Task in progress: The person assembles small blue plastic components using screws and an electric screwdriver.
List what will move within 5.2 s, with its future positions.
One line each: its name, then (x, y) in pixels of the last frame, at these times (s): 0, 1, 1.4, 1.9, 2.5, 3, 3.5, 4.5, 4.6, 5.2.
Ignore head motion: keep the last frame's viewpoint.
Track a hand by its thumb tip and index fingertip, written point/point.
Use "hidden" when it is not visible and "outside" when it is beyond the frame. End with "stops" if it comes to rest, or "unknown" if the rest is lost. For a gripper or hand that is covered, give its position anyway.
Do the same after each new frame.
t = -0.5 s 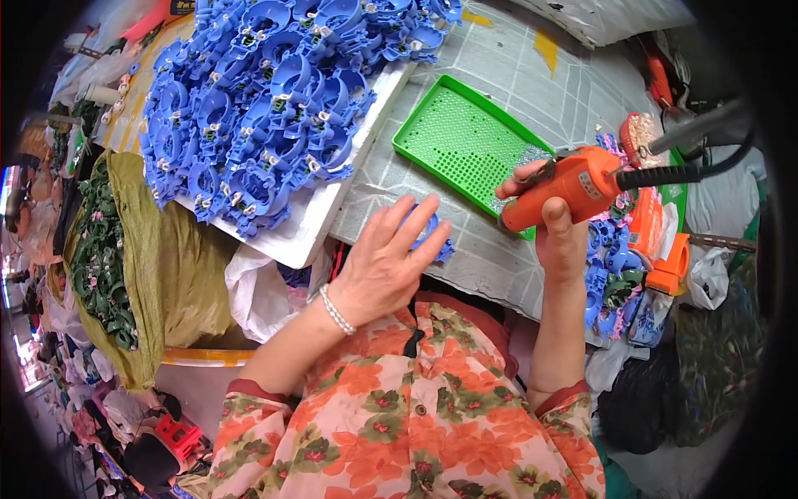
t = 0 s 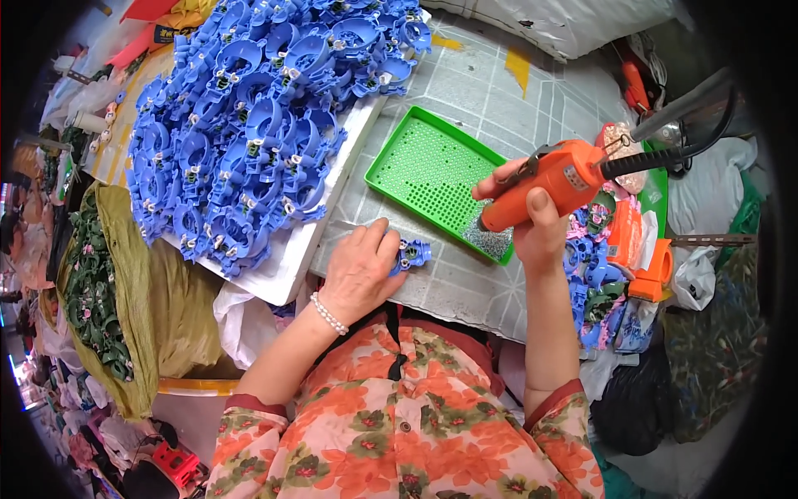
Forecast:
orange electric screwdriver: (546, 186) (494, 149) (491, 147) (508, 159) (477, 213) (468, 212) (502, 159) (489, 143) (489, 142) (495, 192)
blue plastic ring component: (405, 256) (409, 251) (409, 251) (410, 252) (409, 254) (408, 254) (397, 240) stops
left hand: (399, 276)/(397, 239) (412, 273)/(401, 230) (416, 272)/(400, 229) (413, 268)/(401, 231) (415, 270)/(403, 232) (416, 269)/(404, 232) (403, 257)/(385, 223) (402, 255)/(385, 221) unknown
right hand: (535, 187)/(503, 169) (505, 158)/(458, 136) (495, 152)/(457, 137) (539, 173)/(469, 140) (501, 239)/(432, 193) (484, 236)/(425, 200) (526, 173)/(464, 142) (500, 147)/(455, 133) (498, 147)/(455, 133) (553, 233)/(455, 168)

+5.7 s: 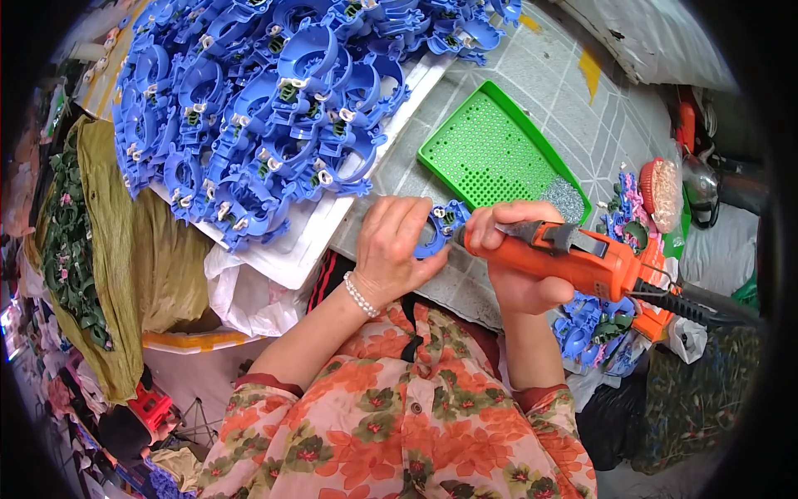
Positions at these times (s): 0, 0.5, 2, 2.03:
orange electric screwdriver: (554, 254) (547, 250) (612, 159) (614, 158)
left hand: (438, 244)/(430, 204) (441, 240)/(432, 204) (312, 268)/(285, 248) (313, 269)/(285, 248)
right hand: (580, 314)/(501, 214) (572, 297)/(497, 212) (629, 146)/(595, 122) (629, 146)/(595, 122)

